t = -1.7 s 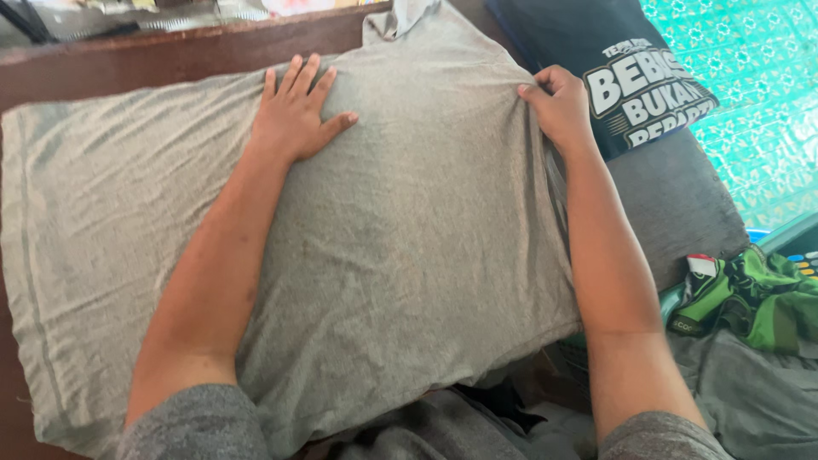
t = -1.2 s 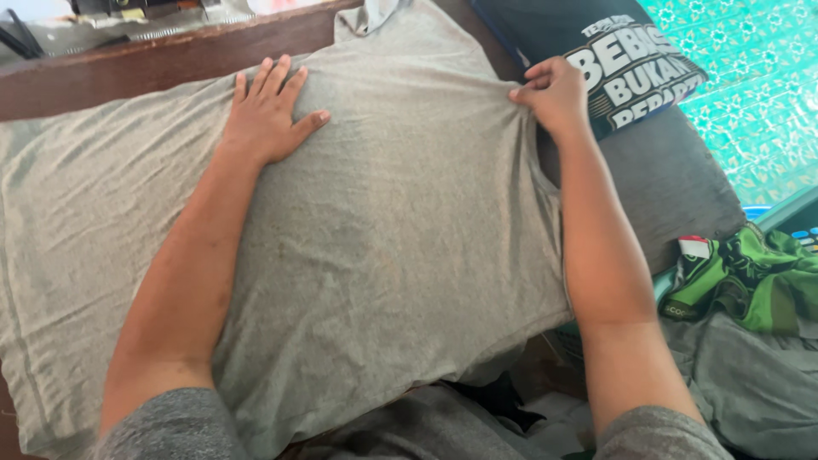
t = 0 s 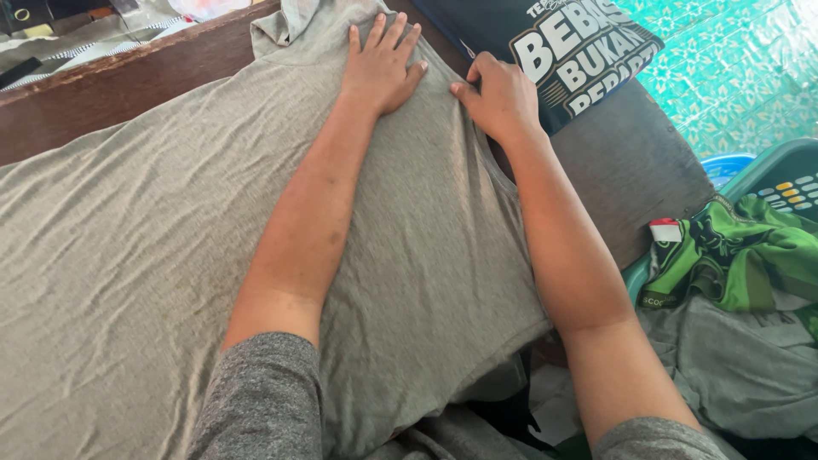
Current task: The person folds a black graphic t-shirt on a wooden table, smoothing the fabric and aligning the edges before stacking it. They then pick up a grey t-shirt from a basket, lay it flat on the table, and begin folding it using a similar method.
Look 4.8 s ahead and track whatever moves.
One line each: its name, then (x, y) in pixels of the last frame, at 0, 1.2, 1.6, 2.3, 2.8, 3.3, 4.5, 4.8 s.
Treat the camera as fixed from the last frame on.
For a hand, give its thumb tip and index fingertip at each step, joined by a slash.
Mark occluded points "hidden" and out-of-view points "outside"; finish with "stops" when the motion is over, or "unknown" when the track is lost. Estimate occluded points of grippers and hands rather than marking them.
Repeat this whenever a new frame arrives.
grey t-shirt: (243, 275) (231, 282) (226, 288) (243, 274) (278, 261) (262, 284) (278, 279) (269, 282)
left hand: (423, 64)/(415, 24) (330, 26)/outside (324, 24)/(292, 5) (372, 55)/(359, 44) (45, 238)/(11, 203) (47, 244)/(0, 201) (133, 210)/(100, 164) (163, 212)/(130, 163)
right hand: (451, 87)/(476, 79) (413, 118)/(435, 58) (410, 116)/(432, 56) (409, 112)/(431, 52) (421, 111)/(437, 50) (255, 161)/(251, 100) (171, 235)/(163, 168) (174, 230)/(163, 163)

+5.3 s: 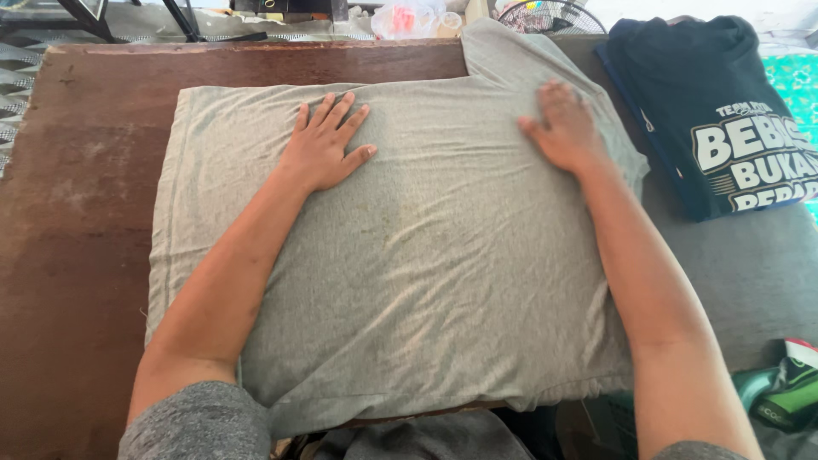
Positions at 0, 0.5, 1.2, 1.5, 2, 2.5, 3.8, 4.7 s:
grey t-shirt: (412, 233) (410, 230) (415, 233) (416, 236) (413, 230) (413, 216) (423, 211) (437, 210)
left hand: (373, 150)/(364, 108) (265, 110)/(240, 77) (358, 149)/(348, 111) (310, 121)/(291, 88) (324, 128)/(283, 93) (324, 112)/(283, 79) (309, 336)/(306, 299) (224, 393)/(224, 375)
right hand: (522, 123)/(542, 88) (531, 122)/(558, 88) (501, 143)/(519, 98) (501, 142)/(520, 99) (511, 126)/(537, 86) (507, 111)/(532, 73) (618, 284)/(637, 264) (662, 380)/(673, 361)

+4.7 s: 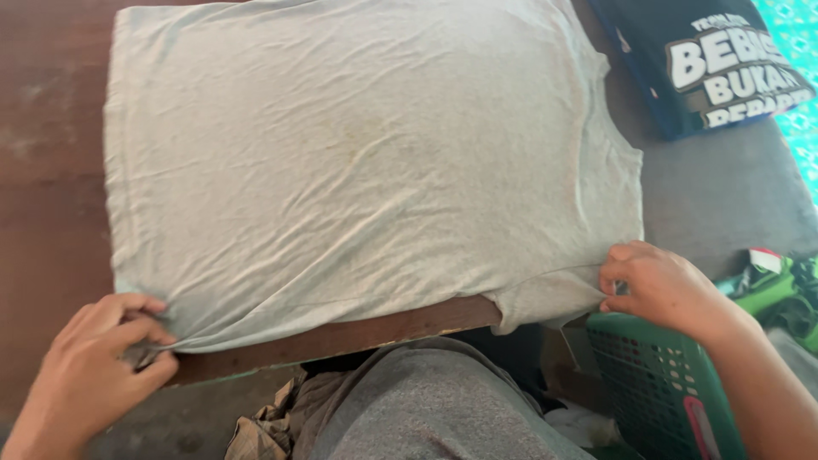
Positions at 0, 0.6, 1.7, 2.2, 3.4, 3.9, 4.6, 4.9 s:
grey t-shirt: (373, 156) (358, 145) (346, 157) (365, 142) (374, 140) (370, 141) (356, 145) (363, 143)
left hand: (163, 357)/(161, 340) (180, 230)/(170, 213) (244, 272)/(204, 213) (475, 220)/(484, 200) (513, 154)/(500, 131) (503, 194)/(507, 159) (501, 174)/(496, 171) (491, 161)/(487, 152)
right hand: (600, 309)/(610, 290) (610, 114)/(620, 91) (624, 206)/(637, 183) (610, 139)/(623, 129) (610, 133)/(626, 114) (603, 154)/(611, 134) (575, 113)/(585, 97) (585, 100)/(592, 88)

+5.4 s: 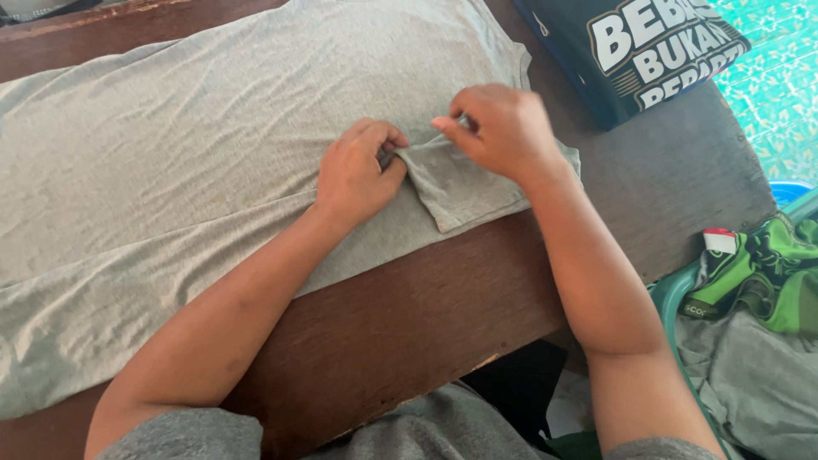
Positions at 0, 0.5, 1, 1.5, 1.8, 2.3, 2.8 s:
grey t-shirt: (281, 179) (274, 173) (238, 187) (235, 190) (234, 184) (210, 193) (197, 197)
left hand: (396, 162)/(402, 148) (352, 186)/(357, 159) (225, 222)/(210, 225) (208, 236)/(172, 243) (45, 289)/outside (2, 296)/outside outside
right hand: (438, 120)/(462, 117) (419, 130)/(447, 121) (402, 132)/(427, 123) (359, 205)/(348, 164) (356, 204)/(346, 167) (271, 221)/(270, 199) (236, 224)/(240, 213)

